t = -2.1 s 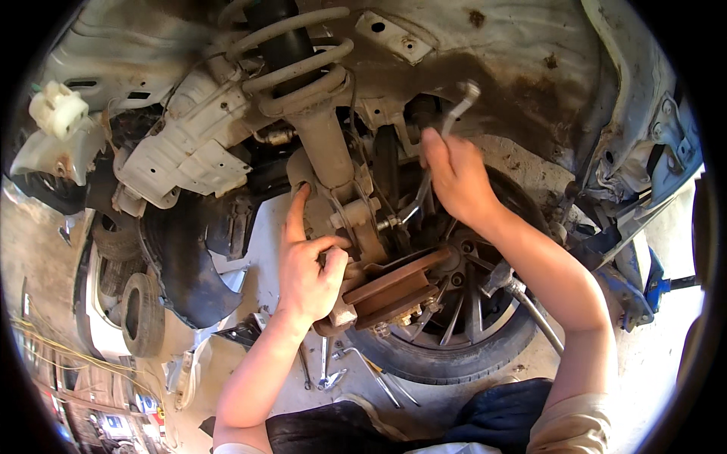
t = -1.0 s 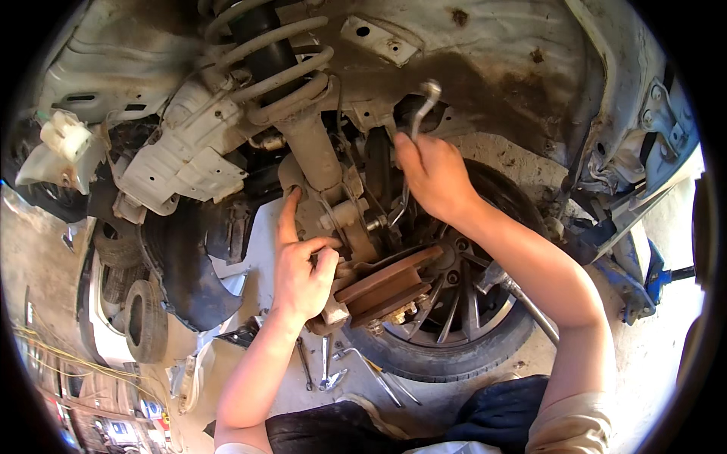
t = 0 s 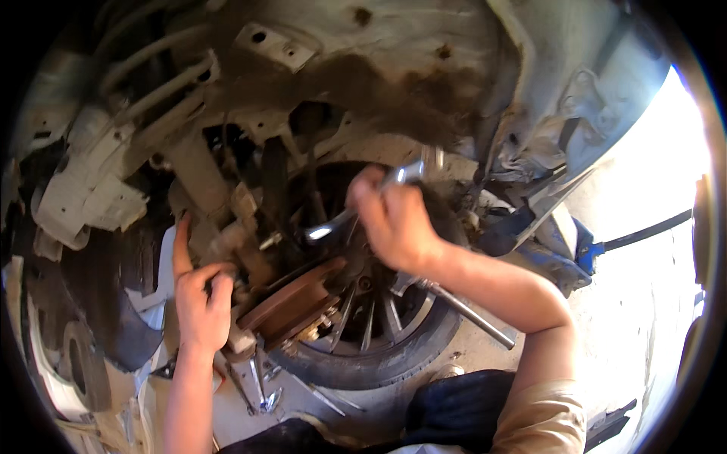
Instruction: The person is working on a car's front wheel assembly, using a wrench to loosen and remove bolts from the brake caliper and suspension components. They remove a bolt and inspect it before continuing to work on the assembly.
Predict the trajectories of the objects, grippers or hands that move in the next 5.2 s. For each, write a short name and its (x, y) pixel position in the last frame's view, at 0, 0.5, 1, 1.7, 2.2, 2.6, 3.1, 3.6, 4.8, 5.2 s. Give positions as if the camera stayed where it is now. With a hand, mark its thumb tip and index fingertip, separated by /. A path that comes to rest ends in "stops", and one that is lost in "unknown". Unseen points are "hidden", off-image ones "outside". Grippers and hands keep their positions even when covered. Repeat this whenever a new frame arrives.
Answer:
offset ring wrench: (373, 199) (413, 187) (389, 335) stops
large silver flange bolt: (269, 242) (269, 242) (269, 242) (269, 237) (268, 237) (272, 241) (272, 241) (273, 240) (238, 319) (203, 352)
left hand: (223, 275)/(230, 270) (228, 275)/(235, 268) (231, 274)/(235, 268) (229, 276)/(236, 268) (230, 276)/(236, 267) (229, 276)/(236, 267) (231, 276)/(236, 268) (231, 275)/(236, 268) (234, 305)/(215, 275) (231, 342)/(202, 324)
right hand: (354, 196)/(358, 204) (409, 154)/(415, 181) (368, 329)/(395, 336) (277, 243)/(293, 230) (281, 253)/(292, 231) (292, 256)/(293, 231) (293, 254)/(285, 227) (287, 248)/(281, 223) (287, 311)/(275, 293) (263, 327)/(240, 315)

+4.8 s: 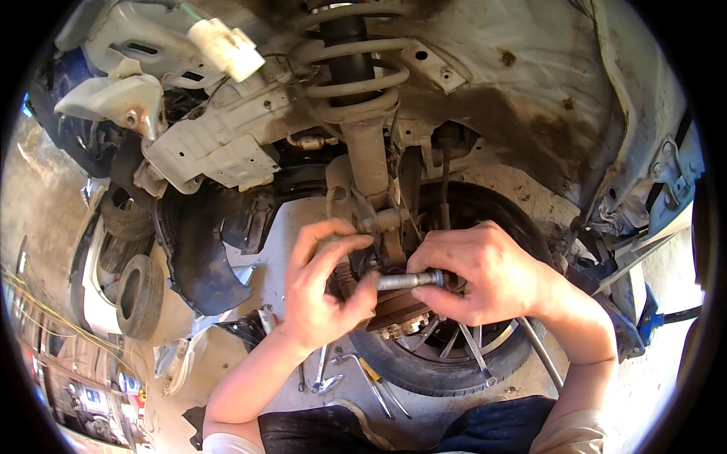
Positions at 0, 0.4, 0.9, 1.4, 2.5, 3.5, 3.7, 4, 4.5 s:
large silver flange bolt: (409, 280) (380, 297) (373, 287) (393, 276) (401, 260) (393, 271) stops
left hand: (370, 278)/(363, 248) (369, 306)/(357, 282) (352, 286)/(342, 256) (352, 272)/(356, 240) (384, 290)/(373, 275) (386, 294)/(372, 276) stops
right hand: (428, 290)/(423, 272) (406, 298)/(401, 280) (393, 307)/(408, 275) (393, 313)/(421, 277) (404, 225)/(393, 260) (400, 233)/(397, 269) stops

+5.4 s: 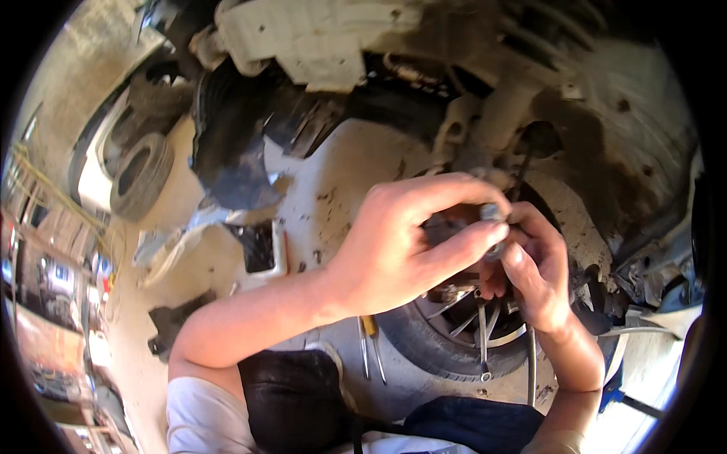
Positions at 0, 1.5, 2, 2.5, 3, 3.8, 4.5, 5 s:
large silver flange bolt: (493, 230) (394, 331) (426, 306) (454, 317) (447, 314) (439, 318) (437, 315) (432, 324)
flange nut: hidden (335, 290) (378, 303) (418, 312) (411, 308) (407, 320) (407, 310) (401, 317)
left hand: (486, 232)/(492, 208) (340, 291)/(341, 288) (367, 322)/(376, 289) (415, 330)/(434, 295) (407, 324)/(427, 293) (406, 344)/(405, 311) (412, 333)/(413, 296) (408, 340)/(415, 316)
right hand: (504, 247)/(491, 227) (406, 347)/(401, 321) (442, 328)/(440, 290) (467, 339)/(475, 303) (459, 335)/(468, 303) (464, 315)/(452, 318) (457, 318)/(450, 316) (441, 343)/(453, 310)

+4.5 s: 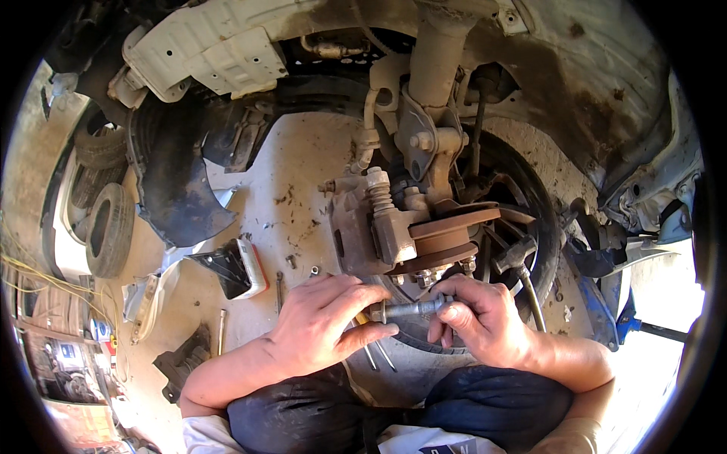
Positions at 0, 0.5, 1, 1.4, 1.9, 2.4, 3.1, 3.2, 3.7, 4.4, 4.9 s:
large silver flange bolt: (413, 309) (411, 320) (416, 316) (421, 327) (415, 318) (422, 313) (418, 316) (418, 315) (412, 325) (414, 321) (405, 348)
flange nut: (378, 312) (375, 319) (388, 326) (382, 331) (382, 325) (385, 324) (389, 323) (388, 323) (403, 329) (396, 325) (382, 351)
left hand: (391, 334)/(381, 295) (388, 343)/(391, 313) (387, 335)/(400, 303) (395, 355)/(394, 328) (392, 346)/(390, 309) (388, 331)/(395, 309) (394, 341)/(393, 309) (393, 336)/(392, 307) (403, 348)/(407, 305) (401, 344)/(393, 303) (388, 366)/(387, 347)
right hand: (436, 308)/(430, 305) (426, 337)/(429, 301) (441, 296)/(430, 330) (443, 337)/(431, 316) (432, 311)/(429, 317) (441, 285)/(437, 332) (425, 333)/(434, 307) (424, 328)/(434, 306) (414, 322)/(393, 315) (414, 329)/(401, 321) (411, 349)/(418, 331)

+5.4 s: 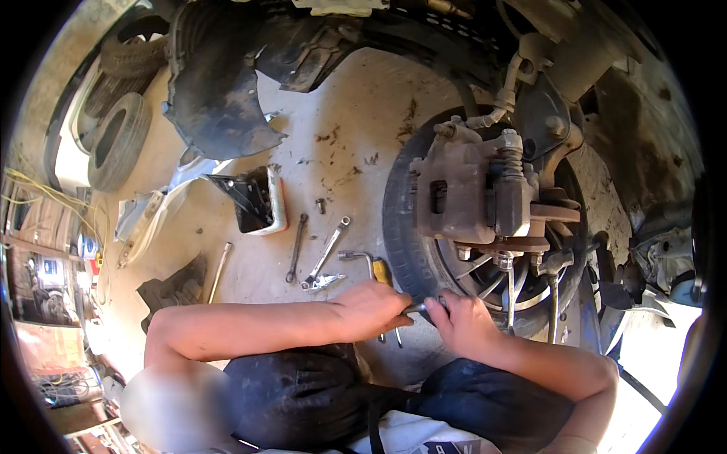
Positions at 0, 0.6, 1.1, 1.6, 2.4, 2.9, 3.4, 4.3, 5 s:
large silver flange bolt: (418, 308) (415, 316) (407, 296) (315, 216) (332, 207) (330, 239) stops
flange nut: hidden hidden hidden (312, 227) (319, 239) (323, 246) stops
left hand: (407, 326)/(398, 311) (406, 332)/(398, 330) (401, 311)/(390, 301) (320, 239)/(310, 241) (349, 209)/(344, 196) (310, 266)/(305, 260) (315, 274)/(310, 263) (310, 269)/(303, 266) (319, 268)/(314, 261)
right hand: (427, 307)/(443, 311) (416, 314)/(430, 302) (414, 288)/(424, 296) (413, 325)/(424, 321) (443, 327)/(452, 320) (447, 327)/(457, 322) (442, 327)/(457, 324) (453, 332)/(461, 323) (449, 329)/(465, 324)

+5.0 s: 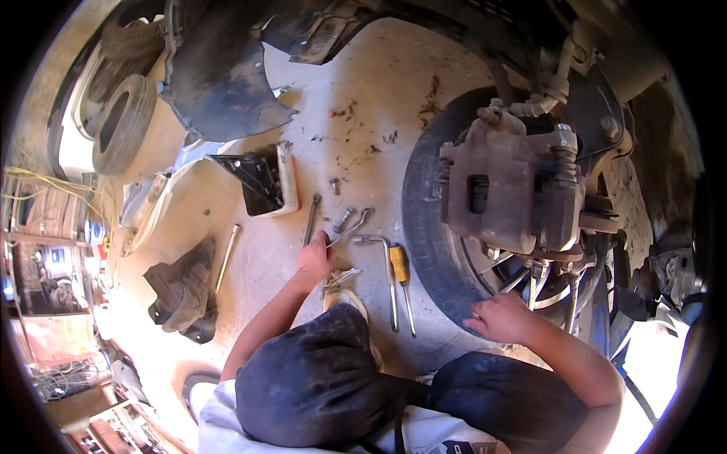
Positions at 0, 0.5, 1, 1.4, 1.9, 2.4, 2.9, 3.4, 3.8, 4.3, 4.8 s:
L-shaped socket wrench: (391, 278) (391, 278) (379, 284) (386, 333) (479, 99) (434, 22) (392, 23) (450, 79) (449, 90) (466, 84) (472, 79)
chrome combination wrench: (344, 234) (362, 226) (373, 256) stops
left hand: (331, 250)/(326, 243) (366, 249)/(365, 235) (370, 279)/(373, 260) (425, 317)/(417, 287) (342, 161)/(327, 141) (354, 58)/(338, 33) (340, 65)/(328, 52) (405, 95)/(388, 85) (416, 99)/(400, 101) (426, 84)/(404, 85) (418, 69)/(387, 78)
right hand: (466, 323)/(482, 319) (463, 324)/(478, 320) (446, 333)/(452, 316) (404, 285)/(423, 247) (544, 109)/(545, 61) (609, 166)/(625, 156) stops

